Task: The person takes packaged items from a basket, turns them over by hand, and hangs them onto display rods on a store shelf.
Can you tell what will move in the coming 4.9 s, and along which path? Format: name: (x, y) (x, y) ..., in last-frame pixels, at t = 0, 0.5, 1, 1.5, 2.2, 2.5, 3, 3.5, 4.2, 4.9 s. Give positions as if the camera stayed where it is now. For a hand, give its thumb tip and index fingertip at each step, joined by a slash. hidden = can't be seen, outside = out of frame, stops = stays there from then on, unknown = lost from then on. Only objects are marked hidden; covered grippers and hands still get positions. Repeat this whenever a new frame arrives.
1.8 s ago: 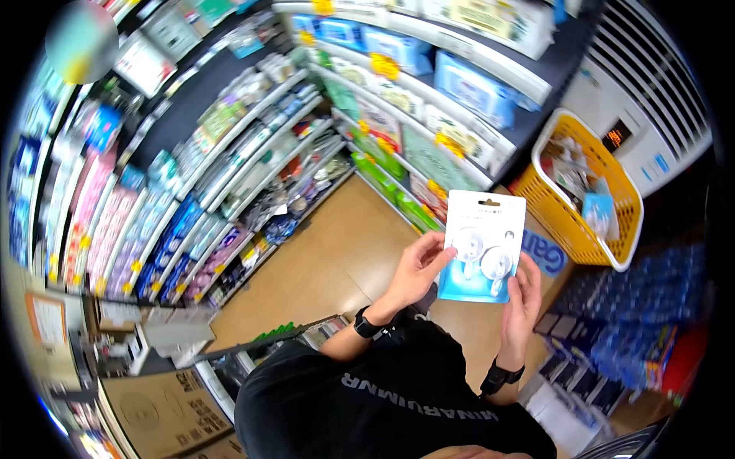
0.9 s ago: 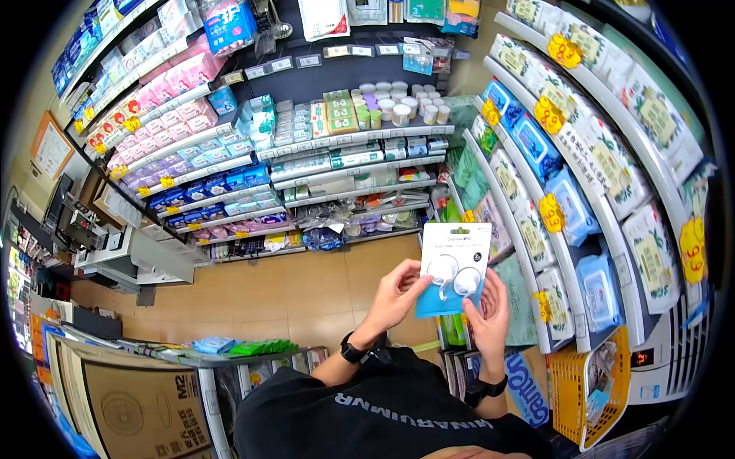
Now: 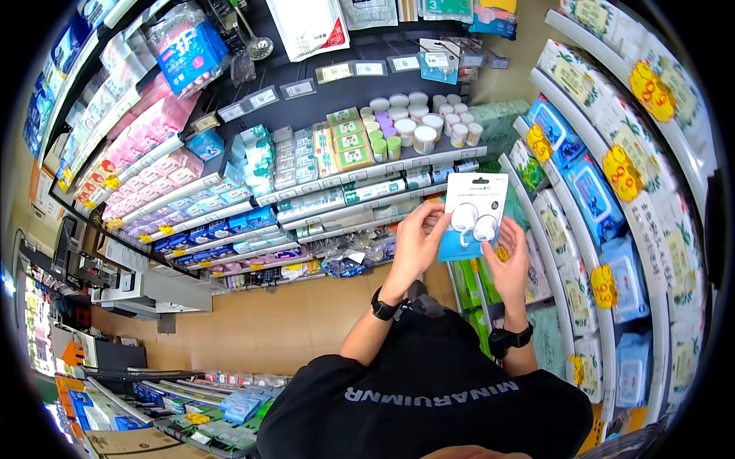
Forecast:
white and blue suction hook pack: (473, 217) (462, 122) (466, 99) (466, 92) (458, 82) (451, 76) (445, 69) stops
left hand: (450, 216)/(446, 209) (443, 109)/(441, 109) (447, 90)/(445, 89) (446, 86)/(444, 85) (438, 82)/(436, 77) (434, 69)/(432, 71) (427, 62)/(422, 64) (432, 56)/(417, 54) stops
right hand: (485, 244)/(504, 218) (473, 136)/(482, 123) (473, 110)/(482, 98) (474, 102)/(484, 89) (466, 94)/(475, 82) (460, 88)/(469, 78) (451, 79)/(461, 67) (446, 73)/(458, 60) (448, 73)/(458, 63) (463, 90)/(472, 82)

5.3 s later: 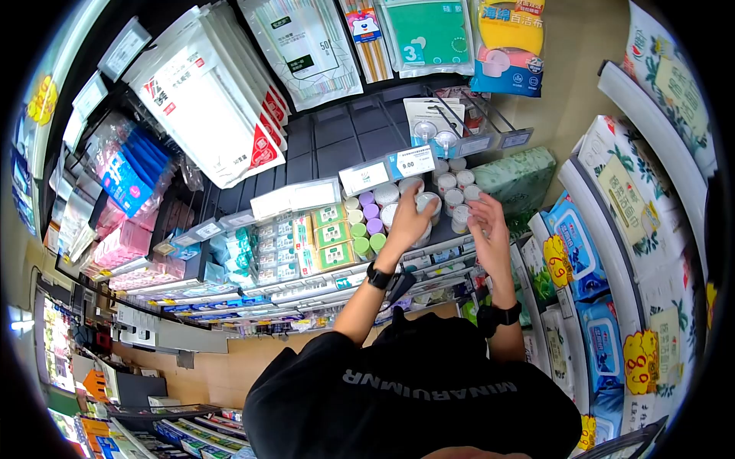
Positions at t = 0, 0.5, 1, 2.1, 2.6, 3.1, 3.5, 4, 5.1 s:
left hand: (432, 196)/(417, 178) (395, 346)/(403, 322) (377, 458)/(380, 438) outside unknown
right hand: (470, 219)/(481, 194) (458, 353)/(473, 322) outside unknown

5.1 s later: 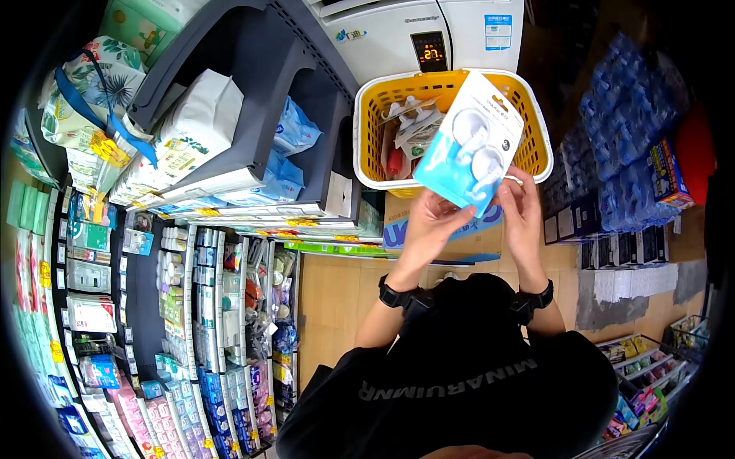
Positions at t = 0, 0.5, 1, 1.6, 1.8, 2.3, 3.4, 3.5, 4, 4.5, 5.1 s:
white and blue suction hook pack: (471, 143) (487, 162) (483, 170) (480, 177) (489, 178) (479, 198) (471, 181) (470, 181) (469, 180) (464, 184) (475, 181)
left hand: (473, 210)/(463, 176) (453, 212)/(436, 176) (442, 204)/(438, 186) (455, 212)/(452, 200) (468, 223)/(464, 206) (449, 203)/(442, 182) (426, 195)/(424, 179) (425, 194)/(425, 179) (426, 194)/(427, 179) (433, 204)/(425, 185) (465, 216)/(462, 201)
right hand: (503, 187)/(503, 169) (522, 195)/(528, 175) (522, 203)/(529, 180) (496, 205)/(503, 179) (496, 201)/(501, 179) (504, 201)/(499, 183) (509, 204)/(516, 175) (509, 203)/(515, 175) (508, 201)/(513, 174) (503, 200)/(507, 175) (475, 202)/(486, 166)

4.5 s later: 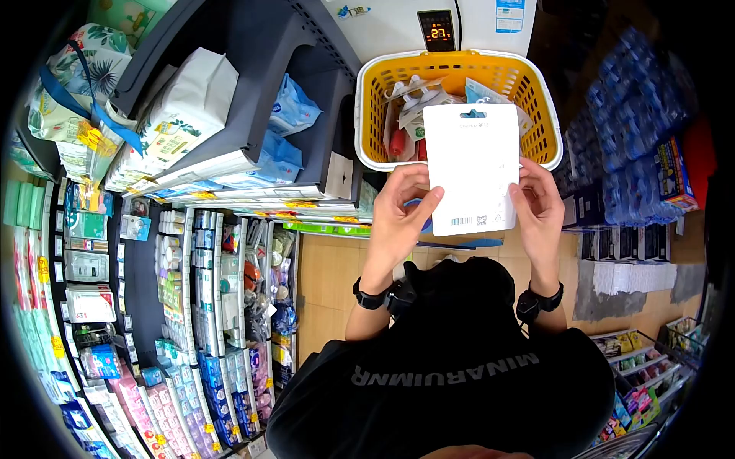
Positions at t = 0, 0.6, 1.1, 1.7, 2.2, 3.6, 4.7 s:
white and blue suction hook pack: (472, 169) (486, 167) (465, 175) (378, 228) (284, 297) (163, 298) (135, 242)
left hand: (440, 190)/(432, 169) (474, 204)/(471, 188) (477, 219)/(481, 201) (337, 230)/(339, 220) (274, 307)/(277, 304) (170, 310)/(169, 306) (140, 249)/(139, 249)
right hand: (512, 188)/(518, 163) (485, 190)/(498, 152) (497, 187)/(493, 172) (430, 198)/(420, 188) (315, 251)/(307, 247) (180, 272)/(179, 269) (146, 235)/(146, 224)

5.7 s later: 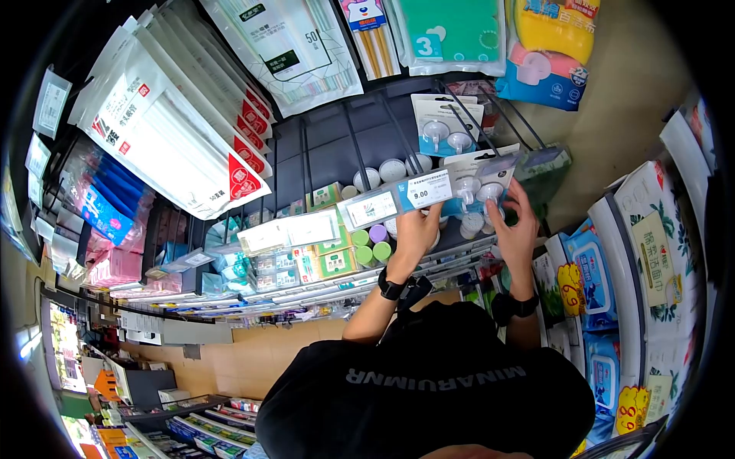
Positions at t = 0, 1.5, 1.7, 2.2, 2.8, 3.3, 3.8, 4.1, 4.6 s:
white and blue suction hook pack: (478, 184) (466, 161) (463, 151) (456, 137) stops
left hand: (440, 196)/(438, 187) (436, 171)/(434, 161) (435, 154)/(430, 149) (428, 146)/(420, 140) (434, 213)/(432, 200) (424, 314)/(428, 301) (398, 458)/(400, 448) outside outside
right hand: (490, 206)/(511, 180) (480, 182)/(497, 164) (476, 173)/(491, 154) (467, 162)/(485, 142) (482, 199)/(492, 180) (484, 310)/(490, 283) outside outside unknown

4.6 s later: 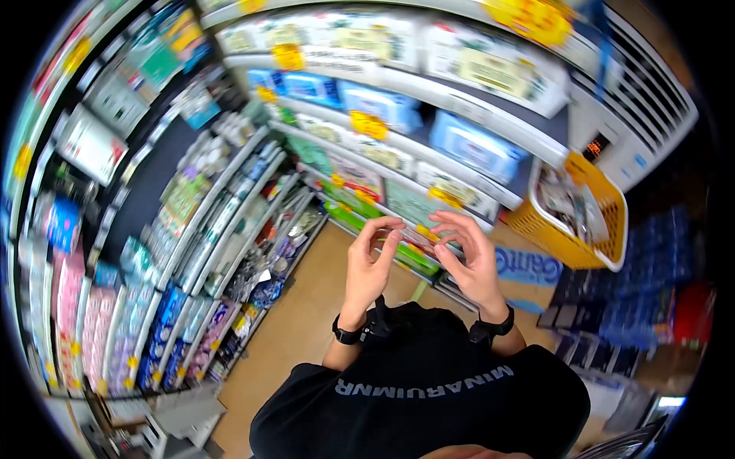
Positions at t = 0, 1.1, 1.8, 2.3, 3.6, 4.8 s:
white and blue suction hook pack: hidden (562, 175) (562, 175) (563, 176) (605, 185) (590, 266)
left hand: (398, 233)/(398, 223) (584, 273)/(582, 263) (568, 164)/(561, 164) (556, 158)/(553, 162) (569, 173)/(573, 183) (575, 281)/(571, 253)
right hand: (438, 249)/(438, 216) (608, 319)/(612, 306) (600, 190)/(597, 181) (578, 180)/(576, 176) (630, 210)/(632, 196) (598, 289)/(611, 271)

